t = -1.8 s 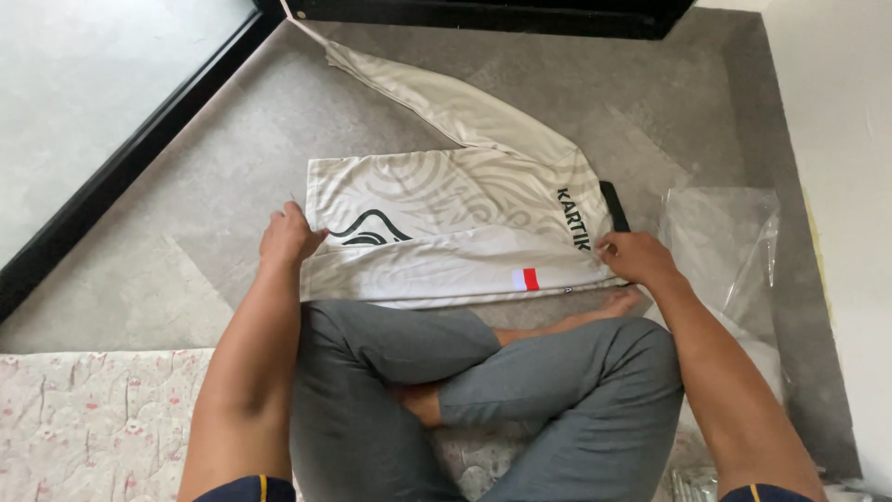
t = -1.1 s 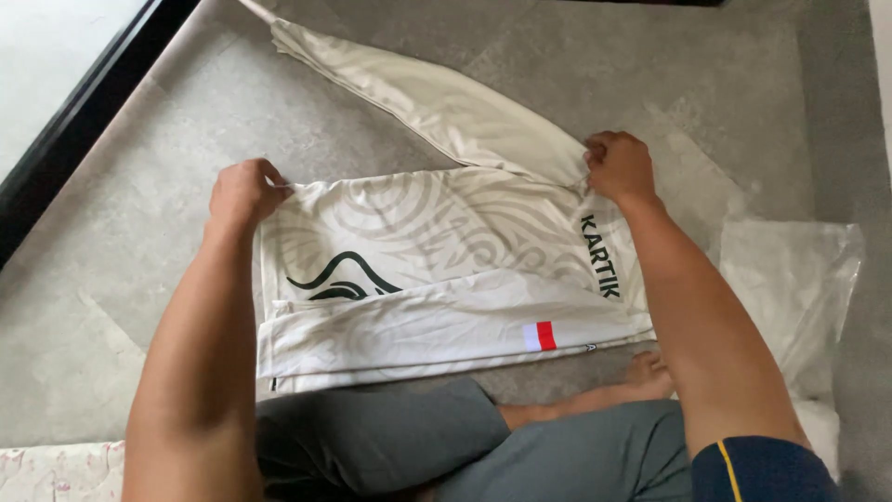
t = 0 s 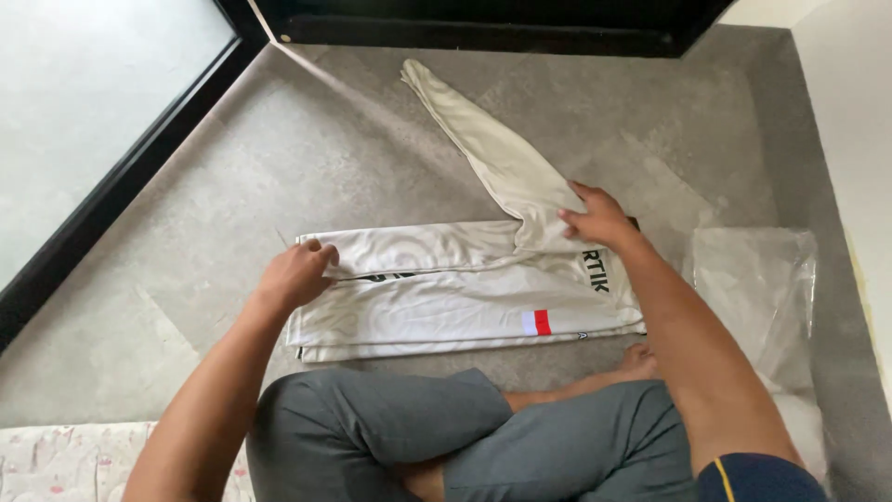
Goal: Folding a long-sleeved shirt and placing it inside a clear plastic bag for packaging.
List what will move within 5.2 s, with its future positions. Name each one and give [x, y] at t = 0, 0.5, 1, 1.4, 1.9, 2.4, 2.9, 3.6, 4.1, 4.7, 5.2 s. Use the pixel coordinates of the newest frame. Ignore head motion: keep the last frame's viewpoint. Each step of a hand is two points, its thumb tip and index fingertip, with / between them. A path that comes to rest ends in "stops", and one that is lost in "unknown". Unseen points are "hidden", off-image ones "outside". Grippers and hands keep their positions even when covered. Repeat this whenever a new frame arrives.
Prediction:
white long-sleeved shirt: [467, 279] [471, 285] [479, 281] [483, 289] [484, 290] [472, 294] [469, 290] stops
left hand: [330, 285]/[334, 262] [335, 281]/[336, 263] [334, 267]/[338, 262] [334, 268]/[339, 261] [335, 275]/[338, 265] [325, 274]/[330, 270] [318, 275]/[324, 267] [301, 274]/[302, 265] [310, 273]/[289, 256] [307, 251]/[294, 247] [306, 245]/[304, 238]
right hand: [558, 214]/[569, 186] [607, 260]/[600, 256] [538, 256]/[539, 234] [543, 307]/[539, 288] [520, 286]/[519, 272] [563, 285]/[569, 258] [602, 261]/[607, 249] [627, 253]/[621, 251] [626, 248]/[630, 233] [621, 227]/[624, 217] [624, 221]/[619, 208]

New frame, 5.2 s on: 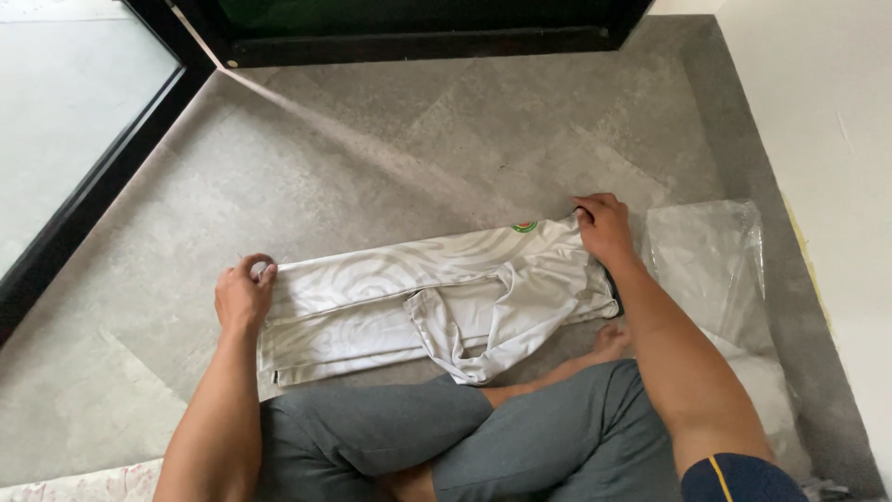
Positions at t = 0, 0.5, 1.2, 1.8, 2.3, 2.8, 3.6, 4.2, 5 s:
left hand: [271, 268]/[269, 262] [271, 269]/[270, 267] [321, 319]/[322, 301] [327, 314]/[318, 308] [295, 273]/[290, 262] [316, 278]/[304, 267] [341, 320]/[334, 304] [412, 343]/[411, 333] [331, 313]/[329, 304]
right hand: [579, 211]/[574, 199] [591, 217]/[591, 212] [575, 258]/[606, 222] [596, 256]/[615, 224] [591, 232]/[587, 216] [551, 235]/[555, 222] [490, 295]/[490, 286] [480, 309]/[464, 294] [490, 288]/[485, 287]

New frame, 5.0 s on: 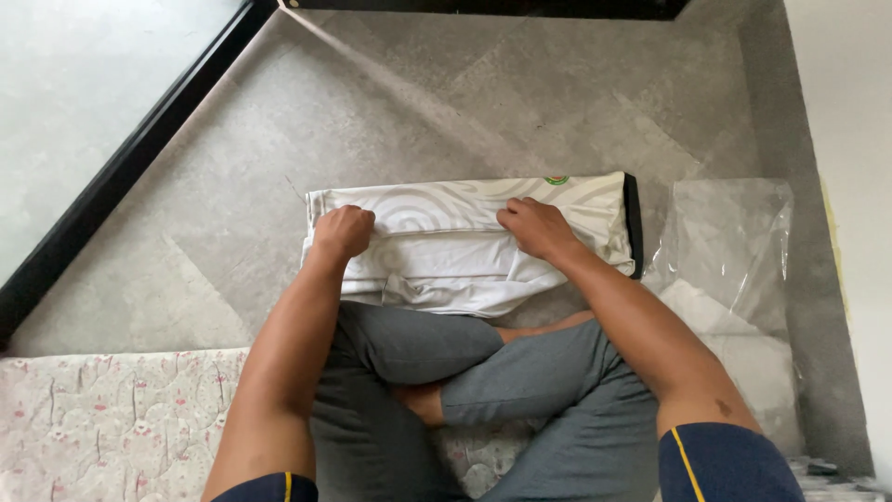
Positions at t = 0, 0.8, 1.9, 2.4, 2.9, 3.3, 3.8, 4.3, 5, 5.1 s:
left hand: [362, 238]/[361, 230] [369, 249]/[361, 241] [360, 240]/[351, 223] [441, 314]/[459, 275] [410, 266]/[417, 236] [385, 262]/[380, 243] [377, 227]/[369, 220] [356, 215]/[340, 201] [314, 205]/[292, 205] [302, 209]/[283, 195]
right hand: [513, 229]/[509, 227] [503, 236]/[507, 231] [602, 183]/[619, 163] [598, 222]/[594, 217] [591, 236]/[589, 227] [585, 245]/[587, 229] [591, 214]/[591, 212] [595, 202]/[596, 194] [603, 191]/[604, 178] [608, 192]/[607, 180]

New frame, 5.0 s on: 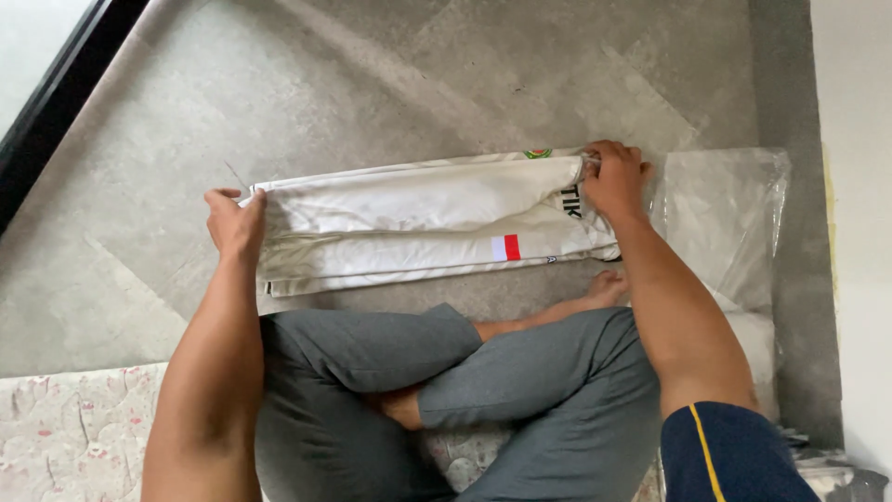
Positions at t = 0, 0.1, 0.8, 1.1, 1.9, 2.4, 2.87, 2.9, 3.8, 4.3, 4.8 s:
white long-sleeved shirt: [435, 220] [436, 221] [436, 218] [437, 218] [450, 216] [450, 219] [460, 216] [459, 216] [444, 221] [454, 217] [467, 215]
left hand: [260, 195]/[233, 196] [245, 201]/[220, 187] [265, 212]/[237, 190] [278, 220]/[243, 201] [275, 236]/[264, 252] [288, 243]/[255, 243] [303, 242]/[280, 229] [302, 241]/[279, 228] [308, 234]/[284, 218] [322, 226]/[287, 196] [333, 244]/[317, 214]
right hand: [587, 166]/[588, 152] [593, 167]/[592, 154] [536, 170]/[539, 150] [485, 219]/[503, 159] [551, 197]/[583, 149] [467, 231]/[452, 184] [355, 239]/[351, 213] [347, 240]/[343, 214] [324, 246]/[319, 222] [333, 231]/[321, 206] [333, 219]/[330, 222]

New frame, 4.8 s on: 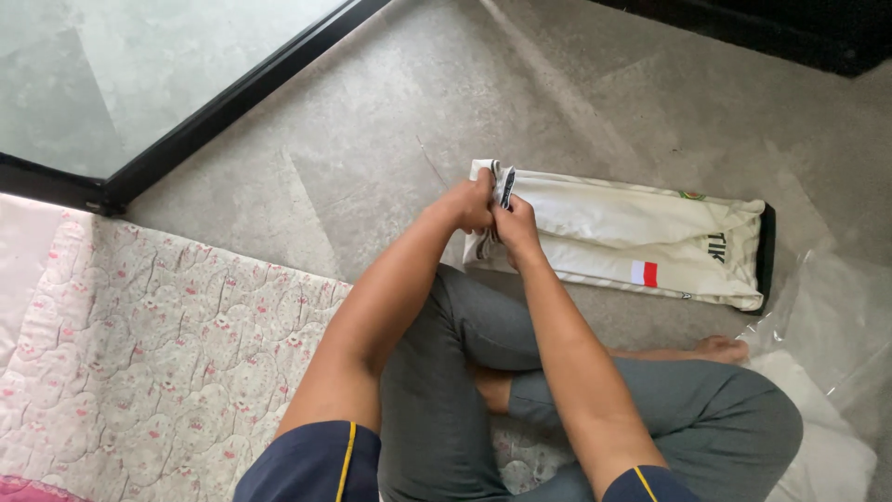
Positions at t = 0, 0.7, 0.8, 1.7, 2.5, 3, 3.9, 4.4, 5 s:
white long-sleeved shirt: [619, 234] [636, 241] [638, 242] [645, 238] [643, 238] [628, 241] [636, 242] [633, 241] [627, 239]
left hand: [493, 219]/[488, 190] [504, 219]/[488, 192] [522, 232]/[500, 202] [533, 220]/[515, 225] [540, 220]/[520, 205] [527, 226]/[507, 207] [532, 214]/[517, 192] [530, 220]/[524, 179] [521, 221]/[498, 200]
right hand: [489, 201]/[484, 203] [552, 216]/[558, 213] [561, 216]/[568, 213] [589, 216]/[604, 195] [588, 221]/[611, 217] [568, 232]/[588, 223] [559, 225]/[589, 196] [535, 242]/[578, 215] [577, 269]/[590, 264]

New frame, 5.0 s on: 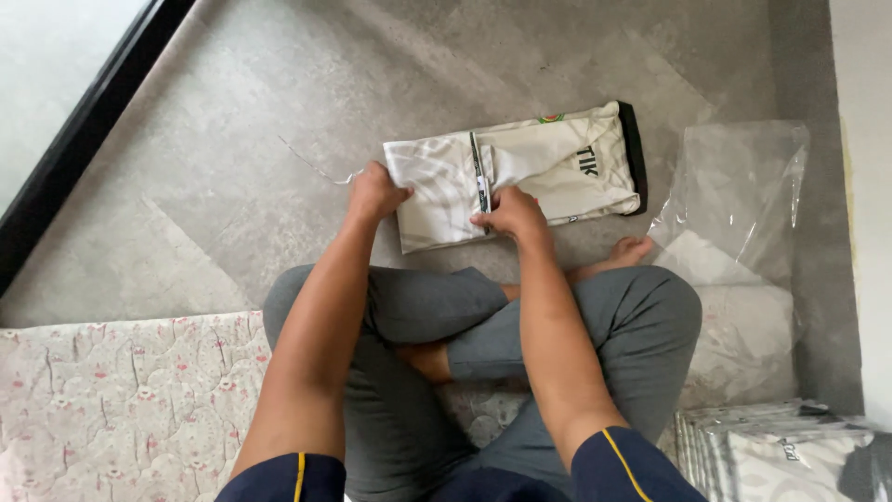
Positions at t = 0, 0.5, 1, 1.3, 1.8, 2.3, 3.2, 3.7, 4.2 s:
white long-sleeved shirt: [513, 177] [514, 178] [514, 176] [514, 177] [514, 175] [485, 175] [479, 174] [463, 181] [455, 184]
left hand: [409, 191]/[380, 178] [409, 191]/[392, 185] [413, 188]/[396, 182] [417, 186]/[395, 178] [414, 182]/[397, 174] [377, 182]/[367, 179] [413, 147]/[412, 144] [399, 169]/[387, 171] [414, 169]/[400, 174]
right hand: [473, 222]/[487, 213] [473, 225]/[487, 213] [475, 174]/[485, 159] [478, 162]/[489, 142] [466, 180]/[469, 160] [430, 185]/[443, 152] [472, 170]/[477, 157] [472, 183]/[484, 172] [463, 184]/[475, 168]

